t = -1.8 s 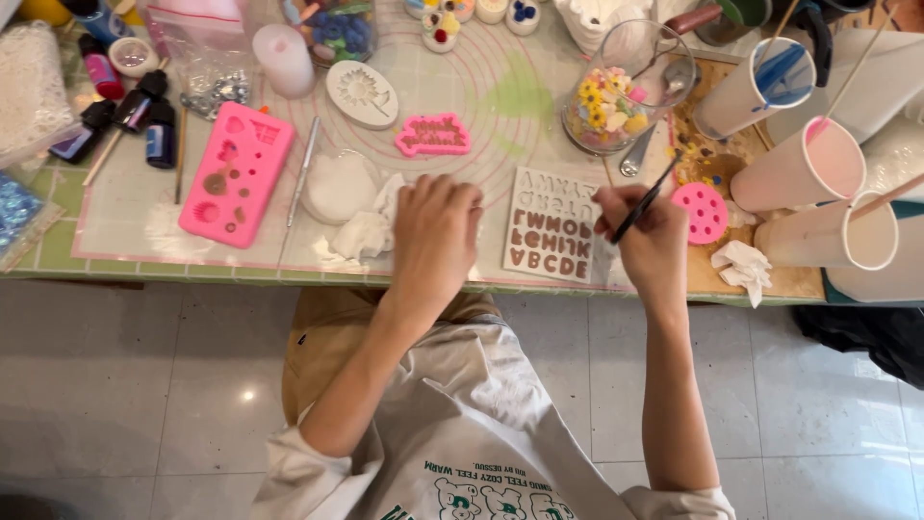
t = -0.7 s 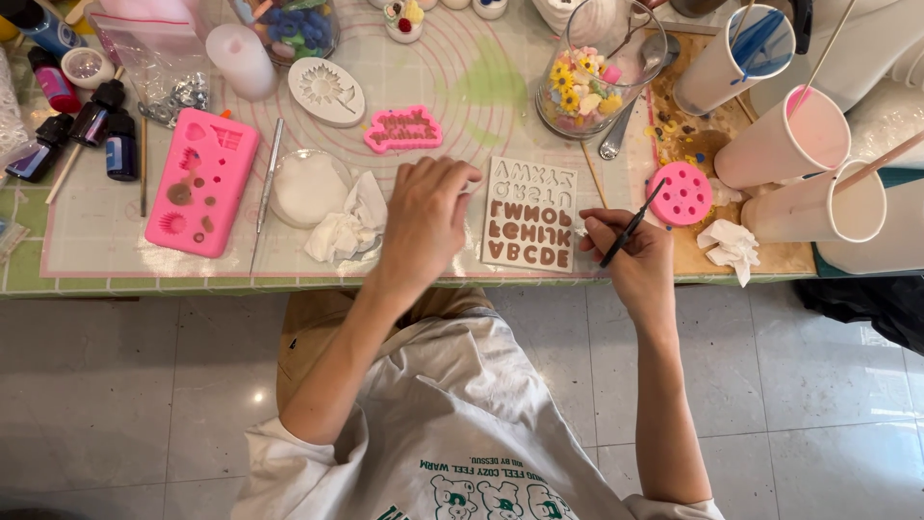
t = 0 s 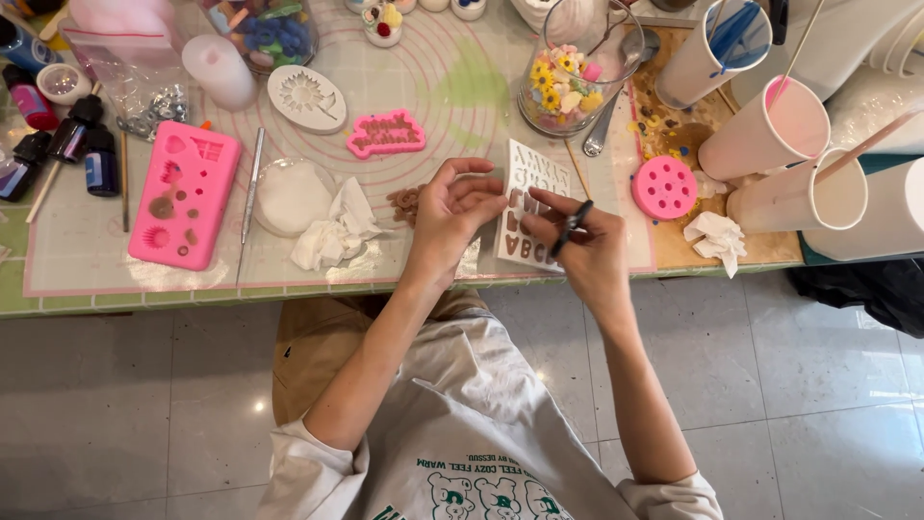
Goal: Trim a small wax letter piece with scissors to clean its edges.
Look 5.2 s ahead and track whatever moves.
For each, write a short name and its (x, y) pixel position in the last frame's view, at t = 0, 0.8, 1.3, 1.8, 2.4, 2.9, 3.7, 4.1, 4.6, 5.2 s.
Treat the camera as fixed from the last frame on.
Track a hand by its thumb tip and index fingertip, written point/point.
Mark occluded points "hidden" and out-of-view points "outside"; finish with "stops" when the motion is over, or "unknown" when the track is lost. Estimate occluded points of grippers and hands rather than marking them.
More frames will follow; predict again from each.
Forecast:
small black-handled scissors: (572, 225) (569, 222) (604, 209) (630, 216) (586, 241) (586, 257) (592, 254) (592, 253) (604, 240) (632, 203)
brown wax letter L: hidden hidden (544, 210) (523, 195) (541, 175) (558, 183) (560, 184) (560, 183) hidden hidden
left hand: (503, 202)/(491, 166) (510, 203)/(496, 166) (540, 212)/(545, 198) (514, 200)/(520, 190) (529, 179)/(543, 164) (551, 178)/(557, 169) (553, 183)/(561, 175) (554, 185)/(561, 177) (565, 172)/(578, 160) (441, 193)/(448, 178)
right hand: (531, 220)/(534, 192) (535, 210)/(539, 195) (552, 219)/(548, 226) (630, 243)/(624, 224) (585, 260)/(562, 282) (579, 291)/(588, 302) (579, 280)/(602, 303) (578, 278)/(602, 305) (588, 261)/(612, 291) (593, 215)/(586, 217)

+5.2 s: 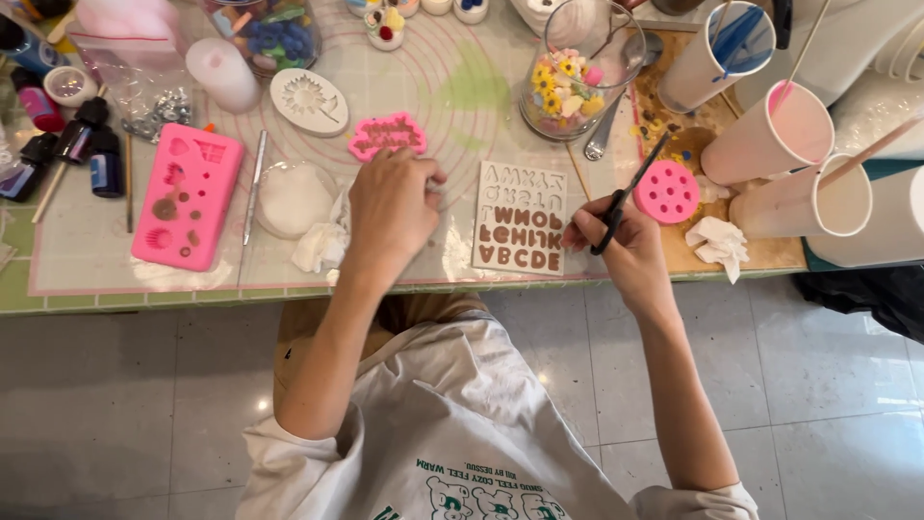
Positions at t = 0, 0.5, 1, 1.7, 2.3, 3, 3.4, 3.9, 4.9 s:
small black-handled scissors: (622, 202) (567, 205) (544, 206) (591, 206) (600, 210) (576, 251) (577, 253) (582, 255) (599, 261)
brown wax letter M: (504, 215) hidden hidden hidden hidden (539, 189) (540, 194) (540, 197) (563, 204)
left hand: (431, 196)/(438, 180) (492, 209)/(492, 161) (500, 217)/(494, 139) (488, 193)/(487, 150) (511, 182)/(520, 167) (532, 183)/(542, 173) (532, 191)/(544, 181) (535, 190)/(545, 178) (552, 196)/(559, 188)
right hand: (583, 215)/(577, 217) (534, 224)/(533, 217) (519, 230)/(526, 228) (560, 224)/(547, 217) (581, 233)/(579, 222) (563, 283)/(562, 285) (569, 282)/(565, 288) (574, 282)/(567, 294) (589, 298)/(584, 306)

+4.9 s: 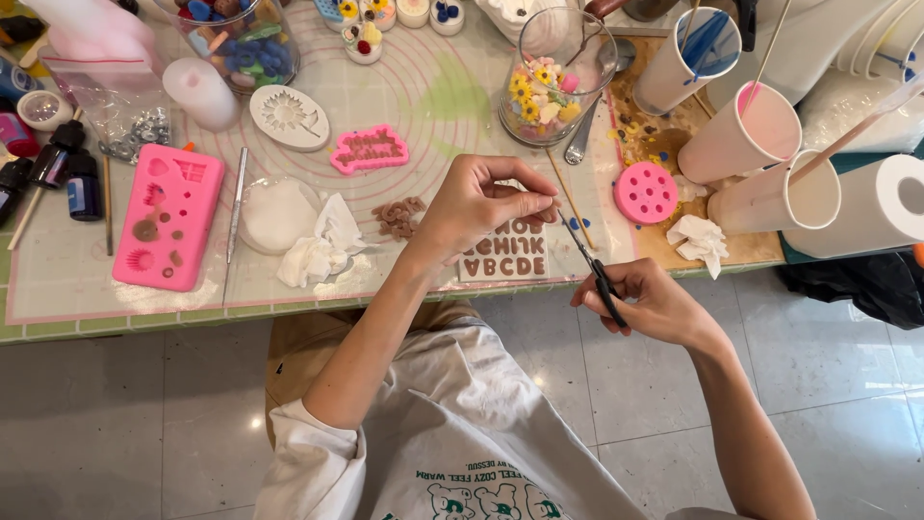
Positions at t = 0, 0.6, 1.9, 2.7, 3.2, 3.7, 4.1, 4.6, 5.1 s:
small black-handled scissors: (592, 264) (591, 265) (593, 272) (614, 280) (623, 263) (547, 222) (621, 221) (598, 209) (578, 206)
brown wax letter M: (554, 208) (557, 209) (550, 222) (577, 230) hidden hidden hidden hidden hidden
left hand: (544, 200)/(550, 193) (545, 204)/(552, 197) (542, 213)/(538, 209) (572, 220)/(571, 216) (538, 210)/(534, 203) (522, 231)/(524, 219) (420, 218)/(422, 205) (500, 244)/(506, 223) (503, 241)/(501, 222)
right hand: (582, 300)/(579, 309) (582, 295)/(578, 314) (586, 308)/(594, 313) (608, 313)/(615, 325) (624, 291)/(624, 295) (527, 243)/(521, 238) (584, 230)/(583, 246) (559, 229)/(562, 223) (533, 241)/(569, 222)

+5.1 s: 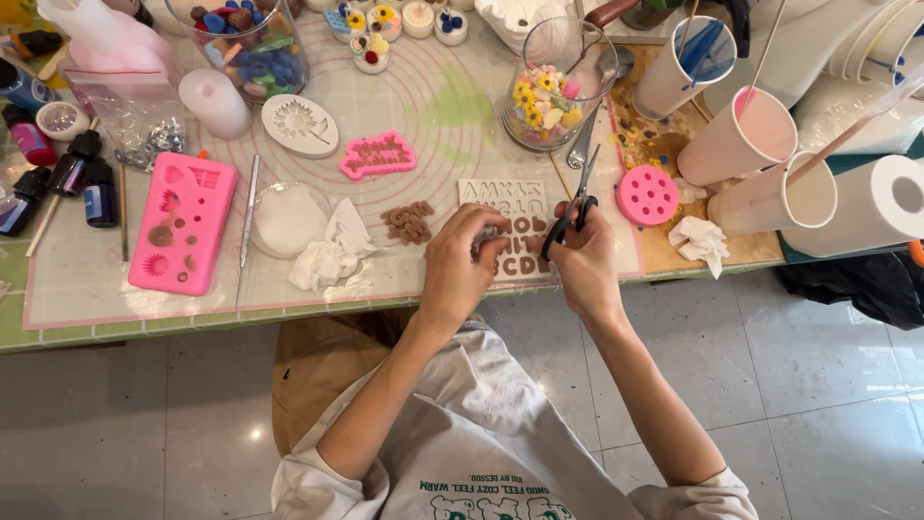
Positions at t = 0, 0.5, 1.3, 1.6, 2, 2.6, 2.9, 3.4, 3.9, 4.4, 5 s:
small black-handled scissors: (576, 207) (614, 210) (616, 216) (625, 218) (592, 209) (594, 238) (566, 245) (564, 246) (565, 246) (575, 247) (578, 247)
white silicone alphabet mold: (504, 230) (532, 216) (539, 217) stops
brown wax letter N: hidden hidden hidden hidden (560, 199) (523, 173) (532, 173) (537, 180) (536, 184) (529, 182) (533, 195)
left hand: (502, 241)/(500, 222) (529, 219)/(521, 206) (514, 209)/(524, 195) (524, 207)/(523, 193) (549, 201)/(548, 182) (514, 175)/(516, 158) (517, 170)/(523, 158) (521, 179)/(533, 169) (523, 183)/(531, 174) (514, 181)/(524, 173) (524, 192)/(533, 183)
right hand: (532, 241)/(567, 222) (559, 239)/(600, 215) (605, 236)/(633, 217) (624, 235)/(647, 222) (585, 226)/(568, 200) (583, 258)/(578, 252) (558, 275)/(557, 269) (554, 273)/(559, 276) (557, 274)/(571, 285) (571, 278)/(593, 282) (575, 277)/(594, 278)

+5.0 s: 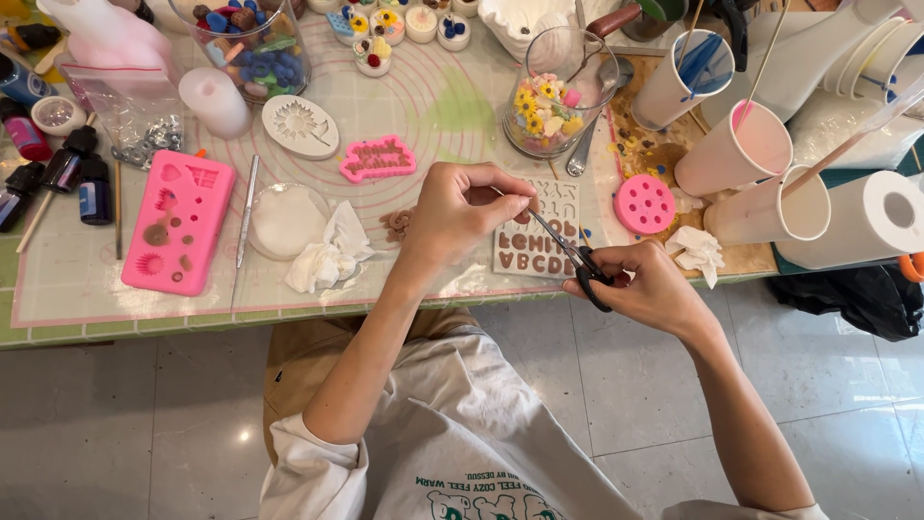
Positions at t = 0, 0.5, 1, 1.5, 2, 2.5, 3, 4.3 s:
brown wax letter N: (531, 204) (523, 201) (501, 198) (509, 204) (510, 213) (516, 219) (520, 212) (504, 207)
left hand: (522, 200)/(532, 192) (511, 197)/(522, 188) (492, 195)/(496, 183) (503, 202)/(514, 185) (511, 208)/(525, 187) (519, 210)/(530, 188) (522, 208)/(528, 185) (501, 201)/(498, 176)
right hand: (571, 286)/(590, 287) (565, 281)/(571, 281) (558, 292)/(581, 286) (566, 289)/(576, 289) (566, 297)/(576, 297) (566, 299)/(581, 302) (570, 295)/(584, 302) (563, 283)/(583, 285)

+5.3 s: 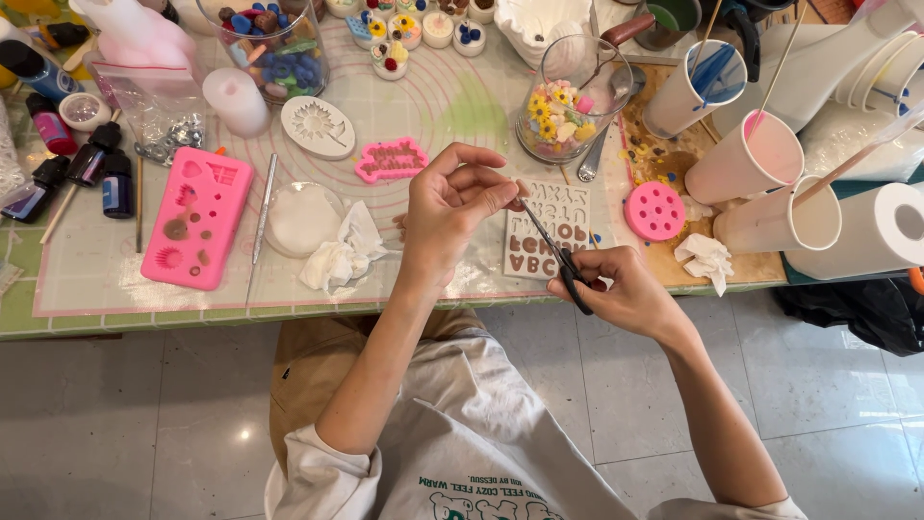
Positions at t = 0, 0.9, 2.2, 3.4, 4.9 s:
small black-handled scissors: (559, 257) (563, 174) (538, 247) (628, 228) (636, 211)
brown wax letter N: (520, 191) (504, 197) (490, 182) hidden hidden
left hand: (511, 187)/(501, 163) (493, 201)/(477, 181) (483, 179)/(466, 151) (526, 229)/(538, 207) (549, 206)/(546, 195)
right hand: (552, 286)/(570, 294) (509, 212)/(535, 207) (536, 280)/(550, 284) (606, 247)/(620, 242) (588, 235)/(618, 216)

